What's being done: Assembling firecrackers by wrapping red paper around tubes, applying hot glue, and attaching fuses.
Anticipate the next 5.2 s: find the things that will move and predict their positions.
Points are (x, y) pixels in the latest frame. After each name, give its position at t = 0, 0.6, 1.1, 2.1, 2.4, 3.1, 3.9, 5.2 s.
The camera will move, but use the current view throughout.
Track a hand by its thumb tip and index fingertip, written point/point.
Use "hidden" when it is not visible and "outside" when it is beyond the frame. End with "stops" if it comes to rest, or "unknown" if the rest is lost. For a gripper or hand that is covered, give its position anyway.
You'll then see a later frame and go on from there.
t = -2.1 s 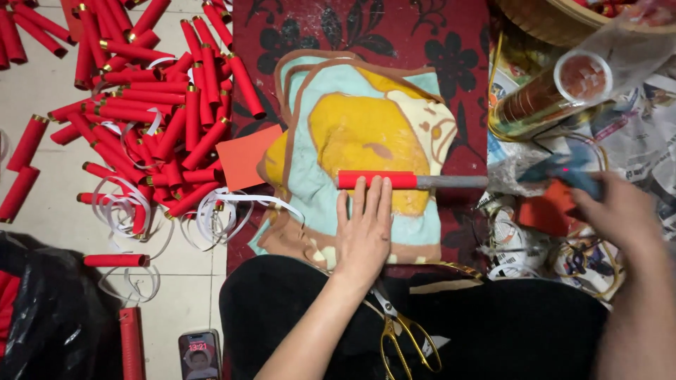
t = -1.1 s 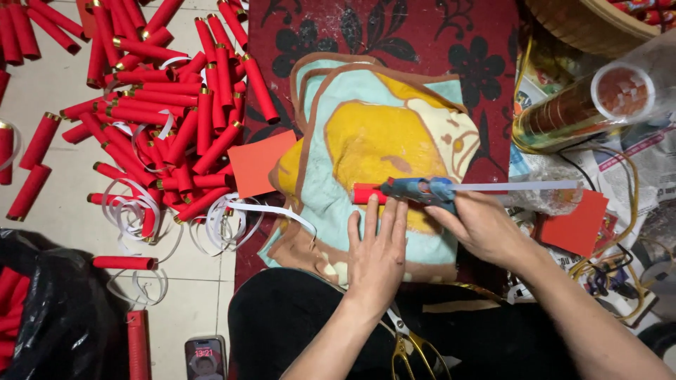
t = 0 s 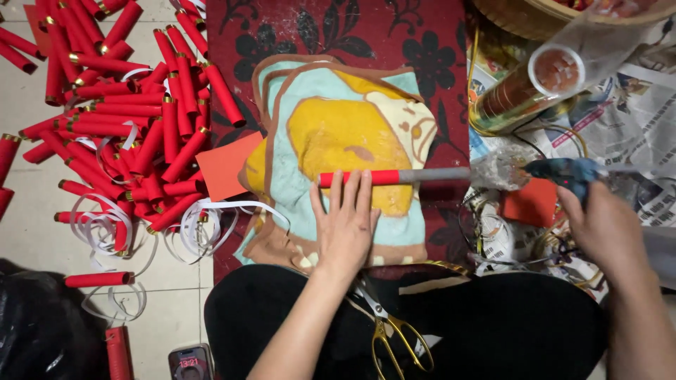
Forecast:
blue hot glue gun: (565, 172) (529, 174) stops
grey plastic pipe: (397, 176) (397, 176) (405, 181) (340, 208) (337, 224) (335, 254) (334, 227) (314, 214)
red paper wrapper: (359, 178) (360, 177) (366, 179) (337, 174) (339, 187) (342, 212) (340, 199) (312, 202)
gold tape strip with white backing: (444, 265) (444, 265) (444, 265) (444, 265) (444, 265) (441, 251) (403, 207) (370, 184)
left hand: (377, 209)/(366, 171) (365, 201)/(366, 170) (347, 202)/(330, 141) (326, 169)/(338, 154) (328, 180)/(346, 174) (363, 205)/(381, 206) (371, 221)/(371, 204) (345, 200)/(342, 173)
right hand: (555, 192)/(579, 206) (378, 187)/(375, 172) (390, 187)/(386, 174) (355, 199)/(355, 187) (415, 122)/(417, 140) (453, 273)/(450, 259) (439, 229)/(420, 208) (377, 207)/(372, 195)

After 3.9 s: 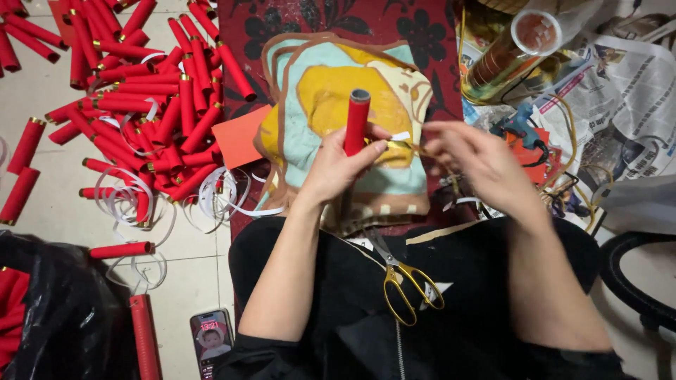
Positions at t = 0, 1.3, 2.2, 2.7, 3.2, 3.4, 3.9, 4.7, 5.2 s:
grey plastic pipe: (352, 153) (336, 132) (350, 114) (364, 114) (357, 119) (354, 120) (349, 123) (362, 175) (369, 173)
red paper wrapper: (356, 127) (334, 121) (353, 103) (365, 108) (358, 114) (355, 114) (350, 116) (364, 162) (374, 158)
gold tape strip with white backing: (410, 146) (380, 123) (409, 114) (387, 108) (394, 115) (393, 116) (394, 120) (398, 134) (398, 134)
left hand: (384, 143)/(384, 130) (362, 118)/(359, 92) (354, 108)/(364, 82) (364, 112)/(374, 77) (370, 109)/(368, 88) (370, 111)/(363, 89) (364, 108)/(356, 91) (369, 135)/(376, 121) (371, 121)/(397, 121)
right hand: (445, 138)/(427, 128) (389, 130)/(384, 120) (413, 114)/(409, 101) (391, 104)/(386, 98) (385, 105)/(396, 110) (386, 109)/(398, 113) (409, 137)/(432, 151) (422, 129)/(449, 142) (419, 128)/(440, 142)

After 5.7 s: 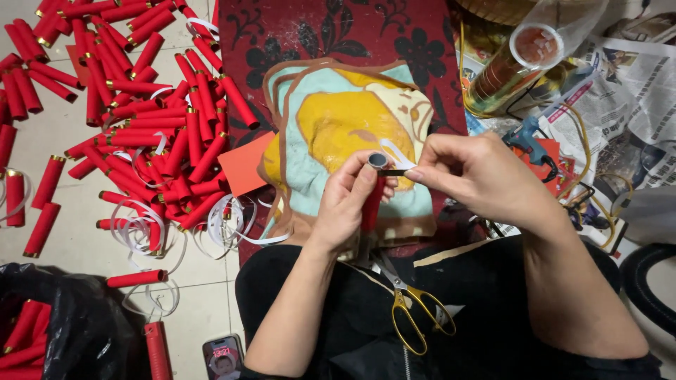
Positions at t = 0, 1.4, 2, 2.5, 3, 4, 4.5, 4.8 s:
grey plastic pipe: (370, 211) (373, 217) (382, 208) (373, 207) (372, 213) (385, 220) stops
red paper wrapper: (372, 198) (374, 201) (378, 188) (366, 183) (364, 188) (367, 201) (369, 202) (371, 206)
gold-handled scissors: (405, 292) (405, 292) (405, 292) (405, 292) (405, 292) (454, 248) (394, 215) (410, 218)
gold tape strip with white backing: (395, 171) (394, 167) (384, 141) (375, 139) (375, 137) (373, 143) (374, 146) (414, 140)
left hand: (374, 169)/(391, 162) (367, 163)/(386, 156) (363, 148)/(381, 140) (367, 147)/(361, 132) (360, 154)/(375, 152) (347, 175)/(365, 156) (352, 183)/(370, 155) (351, 185)/(366, 133)
right hand: (410, 173)/(436, 184) (417, 174)/(425, 178) (393, 155)/(402, 154) (391, 137)/(398, 134) (383, 139)/(393, 132) (454, 275)/(438, 231) (385, 232)/(381, 197) (408, 244)/(407, 215)

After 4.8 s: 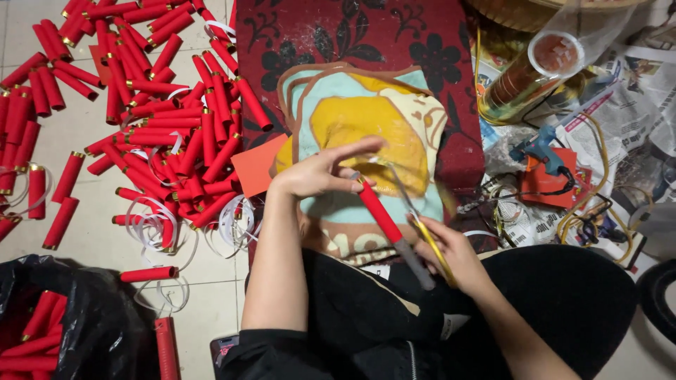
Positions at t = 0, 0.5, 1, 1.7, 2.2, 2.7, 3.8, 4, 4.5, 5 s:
grey plastic pipe: (393, 232) (361, 224) (352, 199) (392, 129) (417, 139) (406, 146) (443, 114) (436, 139) (411, 194) (413, 176)
red paper wrapper: (380, 212) (347, 194) (327, 160) hidden hidden hidden hidden hidden hidden hidden
red paper wrapper: hidden hidden (257, 166) (257, 166) (258, 166) (256, 164) (170, 153) (369, 163) (390, 175) (388, 169)
gold-handled scissors: (419, 225) (411, 277) stops
left hand: (361, 191)/(377, 140) (336, 139)/(310, 102) (328, 127)/(337, 122) (274, 203)/(266, 170) (266, 200)/(263, 191) (271, 202)/(269, 186) (179, 176)/(174, 166) (335, 185)/(332, 181) (370, 194)/(363, 197) (362, 169)/(361, 164)
right hand: (416, 251)/(416, 222) (415, 292)/(410, 271) (372, 244)/(359, 248) (398, 170)/(401, 154) (427, 182)/(424, 172) (419, 187)/(416, 180) (451, 163)/(452, 150) (452, 179)/(456, 150) (428, 200)/(419, 187) (397, 190)/(396, 177)

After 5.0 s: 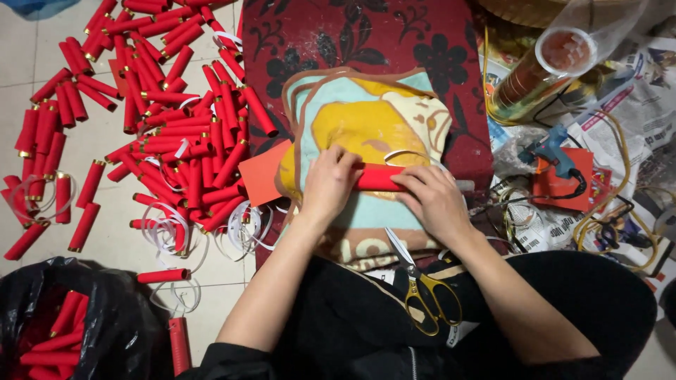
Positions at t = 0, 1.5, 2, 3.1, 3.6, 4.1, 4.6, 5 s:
blue hot glue gun: (550, 150) (550, 150) (550, 150) hidden (578, 132) (401, 167) (402, 170) (452, 176)
grey plastic pipe: (412, 182) (409, 190) (409, 192) (406, 178) (402, 175) stops
red paper wrapper: (380, 177) (382, 186) (382, 186) (378, 165) (371, 159) (358, 160) (353, 160) (368, 158)
left hand: (361, 175)/(360, 170) (356, 202)/(355, 189) (358, 201)/(358, 189) (376, 210)/(383, 175) (376, 207)/(380, 173) (374, 212)/(379, 178) stops
right hand: (396, 196)/(394, 182) (395, 199)/(395, 186) (396, 202)/(398, 187) (500, 140)/(502, 136) (584, 152)/(598, 140) (409, 185)/(416, 179) (405, 184)/(410, 164) (453, 192)/(463, 172)

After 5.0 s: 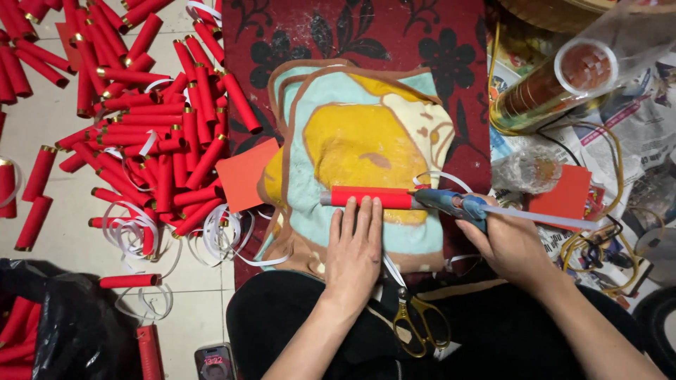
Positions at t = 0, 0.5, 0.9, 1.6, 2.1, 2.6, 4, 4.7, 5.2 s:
blue hot glue gun: (456, 204) (625, 170) (619, 180) (557, 179) stops
grey plastic pipe: (399, 199) (401, 197) (404, 196) (402, 195) (413, 199) (462, 232) (355, 234) (351, 241) (345, 233)
red paper wrapper: (372, 197) (373, 196) (377, 194) (375, 193) (383, 196) (446, 221) (363, 208) (348, 226) (342, 217)
gold tape strip with white backing: (452, 177) (452, 177) (452, 177) (452, 177) (452, 177) (452, 177) (444, 231) (414, 287) (397, 246)
left hand: (371, 240)/(378, 202) (386, 225)/(379, 188) (383, 218)/(383, 184) (378, 212)/(379, 183) (361, 218)/(354, 164) (359, 219)/(350, 164) (364, 196)/(379, 185) (342, 217)/(368, 192) (343, 207)/(354, 181)
right hand: (457, 222)/(468, 199) (608, 194)/(624, 187) (607, 197)/(633, 213) (387, 201)/(383, 188) (394, 202)/(398, 194) (458, 235)/(457, 220) (428, 247)/(425, 237) (426, 310)/(414, 311) (406, 252)/(404, 236)

